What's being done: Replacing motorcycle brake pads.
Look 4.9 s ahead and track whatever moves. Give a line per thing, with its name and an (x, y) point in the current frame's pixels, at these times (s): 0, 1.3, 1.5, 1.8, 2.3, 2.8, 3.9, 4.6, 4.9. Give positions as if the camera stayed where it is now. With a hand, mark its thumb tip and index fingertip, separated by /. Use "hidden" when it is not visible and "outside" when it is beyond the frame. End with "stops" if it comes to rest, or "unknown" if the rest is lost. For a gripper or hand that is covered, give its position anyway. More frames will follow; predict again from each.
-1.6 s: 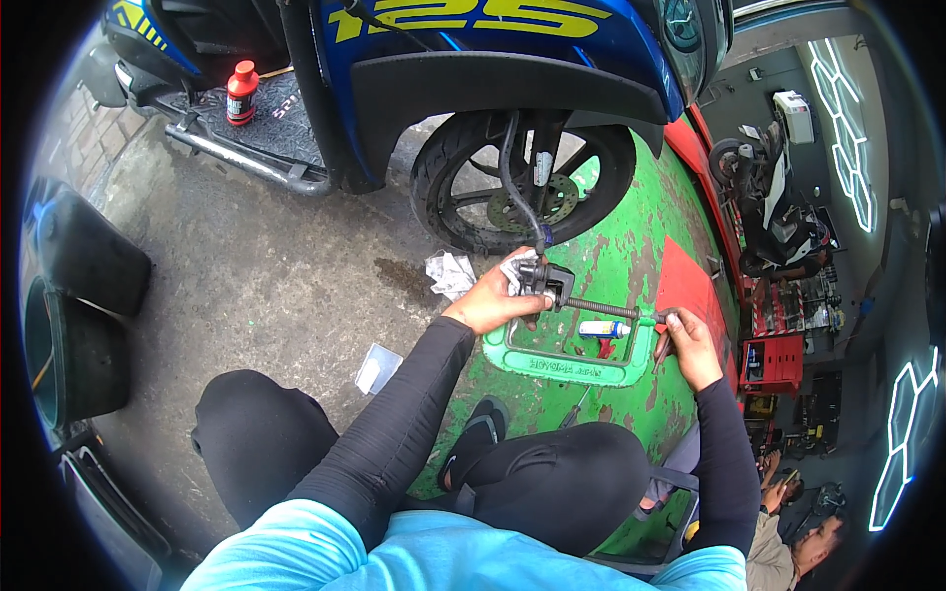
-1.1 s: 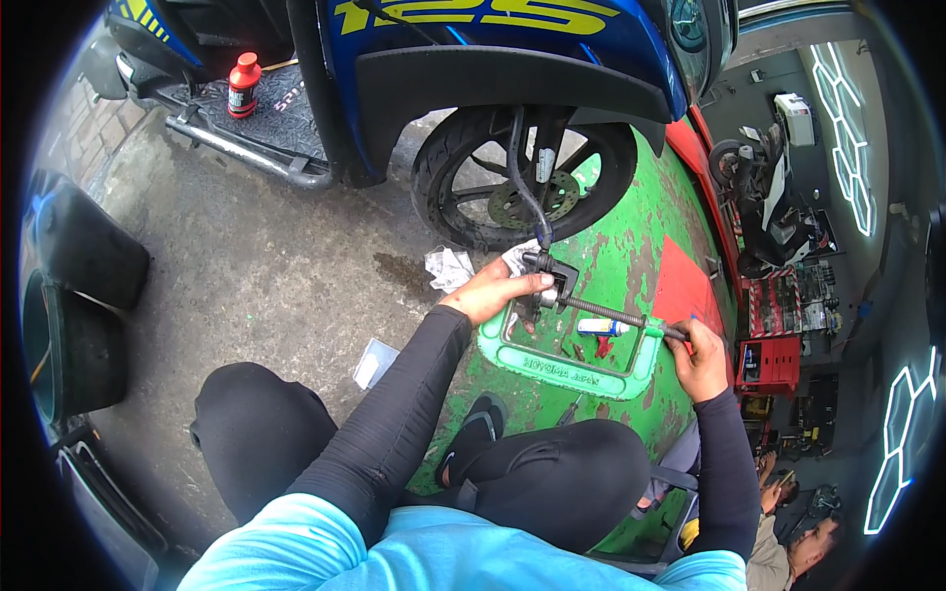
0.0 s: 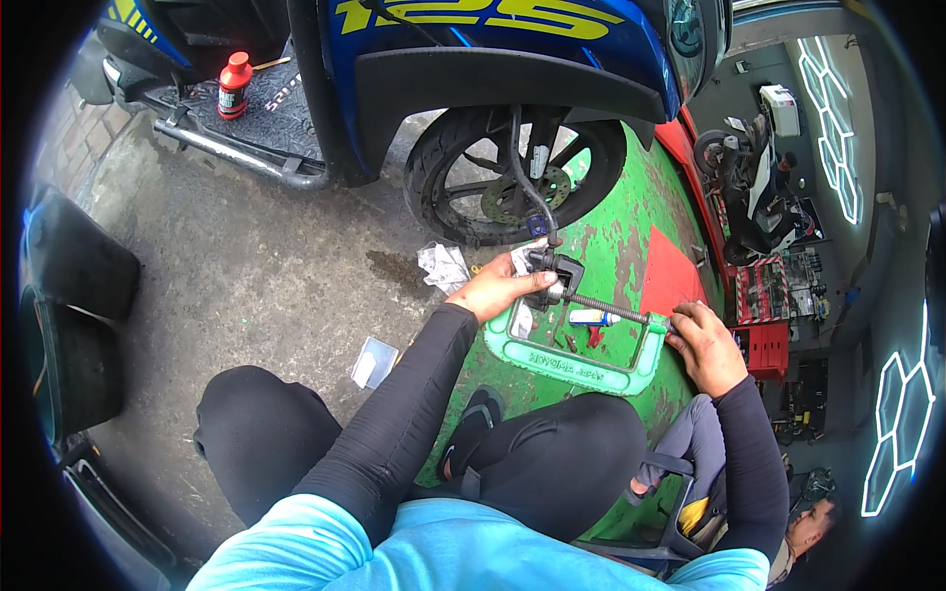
left hand: (556, 282)/(559, 245) (553, 290)/(553, 253) (551, 312)/(556, 249) (552, 310)/(556, 252) (549, 310)/(555, 253) (551, 309)/(556, 252) (542, 306)/(544, 257) stops
right hand: (678, 340)/(678, 322) (671, 362)/(674, 317) (669, 355)/(680, 313) (669, 342)/(679, 312) (691, 307)/(668, 336) (683, 289)/(676, 333) (663, 329)/(663, 308) (686, 279)/(663, 313) (674, 271)/(663, 311)

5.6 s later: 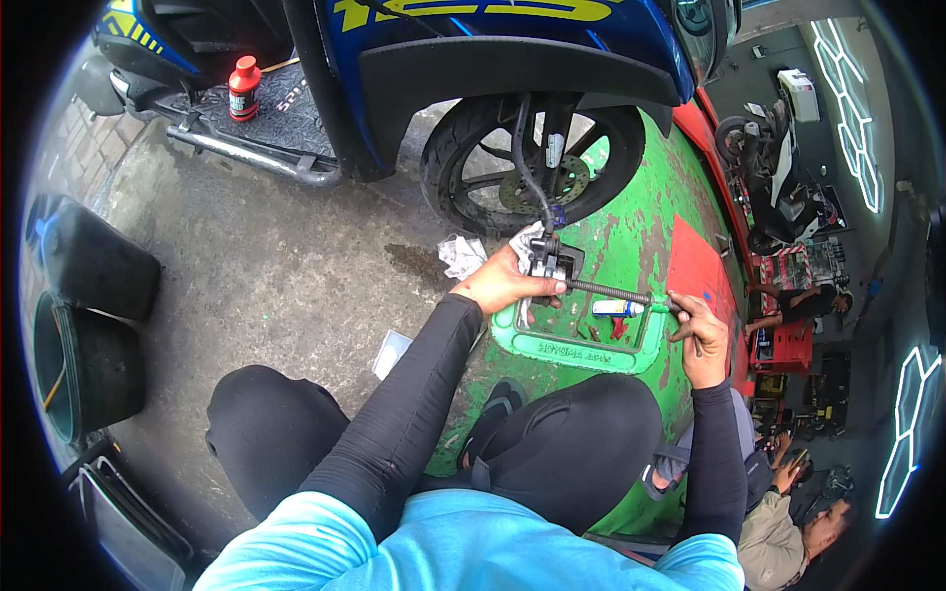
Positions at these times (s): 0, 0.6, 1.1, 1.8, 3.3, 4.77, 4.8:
right hand: (682, 315)/(678, 335) (701, 291)/(680, 300) (683, 269)/(676, 304) (670, 321)/(669, 293) (674, 302)/(654, 303) (680, 259)/(661, 298) (679, 257)/(662, 299)

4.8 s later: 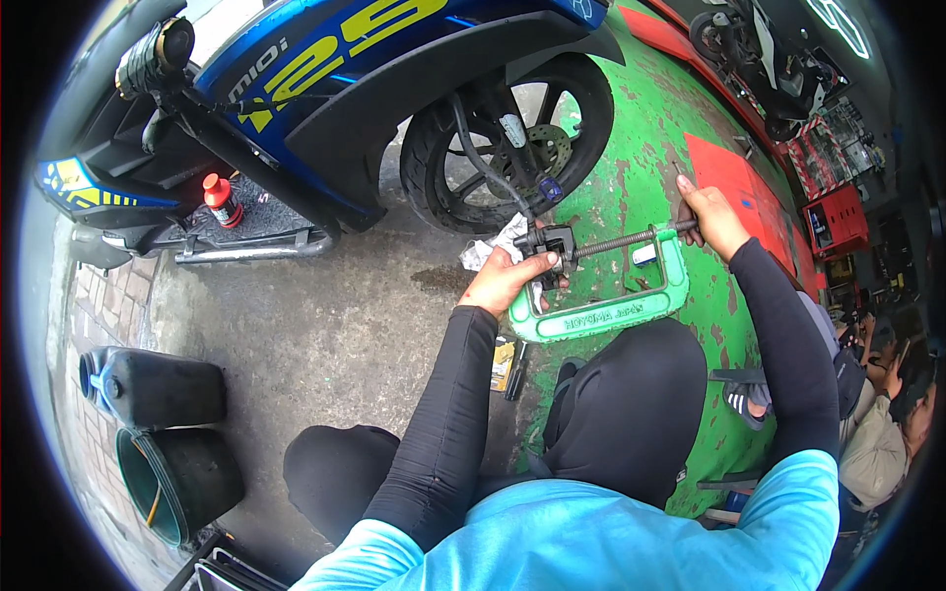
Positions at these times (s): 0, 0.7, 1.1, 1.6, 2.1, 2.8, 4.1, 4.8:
left hand: (555, 260)/(545, 226) (556, 258)/(546, 221) (561, 258)/(551, 224) (558, 258)/(549, 225) (550, 253)/(541, 226) (534, 233)/(536, 219) (566, 244)/(555, 203) (554, 245)/(542, 208)
right hand: (682, 178)/(684, 228) (693, 203)/(686, 203) (693, 226)/(687, 220) (690, 212)/(695, 251) (681, 244)/(676, 248) (688, 230)/(687, 227) (687, 246)/(684, 254) (666, 237)/(668, 253)

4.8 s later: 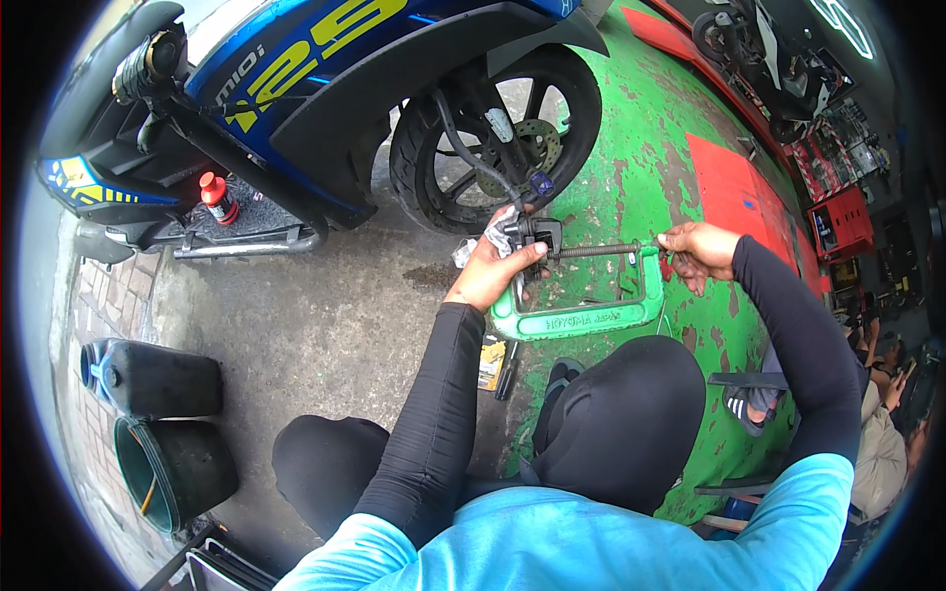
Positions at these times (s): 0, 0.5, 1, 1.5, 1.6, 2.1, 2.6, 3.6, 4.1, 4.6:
green C-clamp: (578, 316) (499, 302) (447, 256) (418, 235) stops
black brake caliper: (540, 238) (464, 246) (422, 221) (417, 199) (417, 199) (417, 199) (417, 199) (417, 199) (417, 199) hidden
stained white rag: (501, 229) (422, 236) (384, 239) (371, 280) (380, 276) (438, 297) (395, 326) stops
left hand: (542, 245)/(531, 208) (433, 236)/(442, 228) (391, 242)/(380, 237) (372, 281)/(367, 275) (382, 291)/(380, 285) (418, 282)/(407, 278) (358, 310)/(333, 290) (383, 326)/(370, 314) (363, 332)/(354, 315) (377, 345)/(360, 335)
right hand: (661, 238)/(663, 255) (575, 247)/(567, 251) (497, 224)/(495, 226) (482, 233)/(482, 227) (498, 251)/(495, 244) (613, 349)/(606, 344) (597, 321)/(590, 317) (521, 399)/(512, 390) (637, 339)/(655, 339) (644, 347)/(650, 348)

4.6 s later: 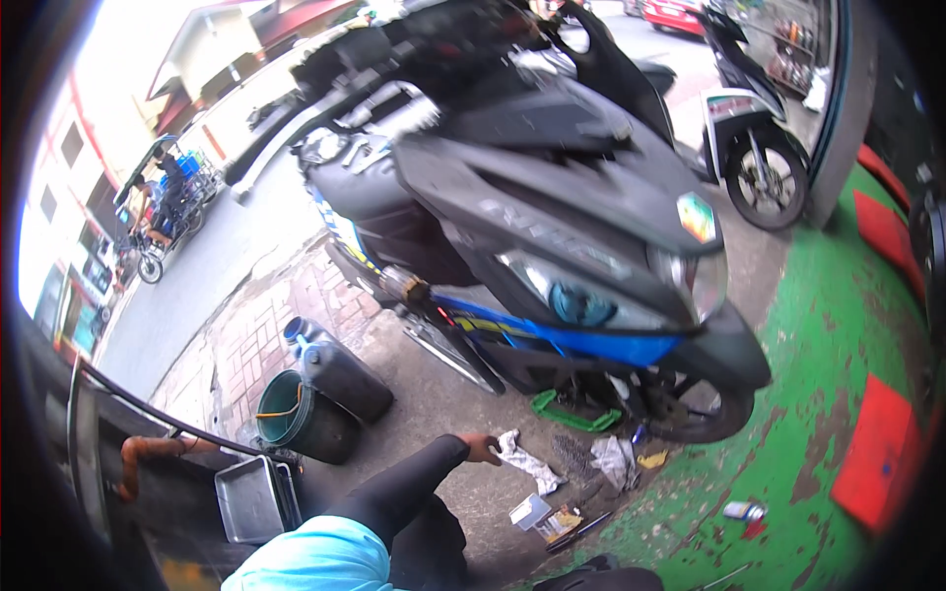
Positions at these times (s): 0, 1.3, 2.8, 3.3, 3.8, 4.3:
left hand: (501, 466)/(499, 454) (370, 36)/(386, 29) (381, 56)/(392, 49) (383, 39)/(392, 40) (386, 33)/(398, 37) (390, 32)/(393, 44)
right hand: (695, 582)/(703, 585) outside outside outside outside outside

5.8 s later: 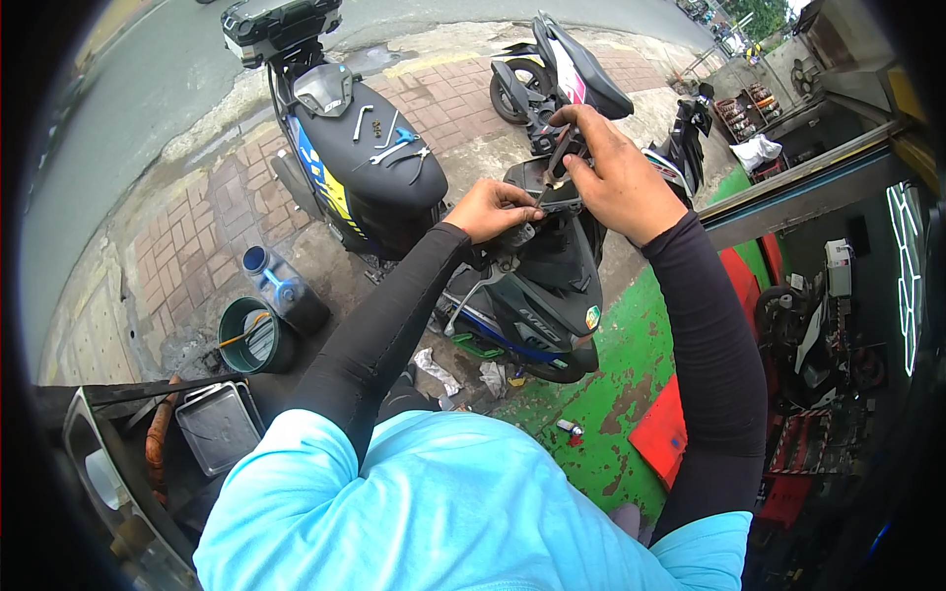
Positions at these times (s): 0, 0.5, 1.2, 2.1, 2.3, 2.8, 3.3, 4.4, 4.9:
black-handled screwdriver: (556, 165) (545, 174) (527, 181) (536, 185) (533, 184) (533, 185) (529, 180) (533, 183) (541, 168)
left hand: (534, 216)/(535, 212) (524, 228)/(524, 227) (519, 230)/(514, 232) (526, 232)/(529, 228) (525, 231)/(530, 228) (527, 231)/(532, 227) (530, 232)/(536, 227) (532, 233)/(535, 228) (525, 234)/(527, 229)
right hand: (578, 157)/(567, 119) (563, 164)/(557, 129) (512, 167)/(512, 157) (545, 186)/(530, 148) (559, 167)/(561, 132) (542, 176)/(552, 147) (524, 176)/(537, 138) (540, 178)/(534, 141) (524, 177)/(538, 132)

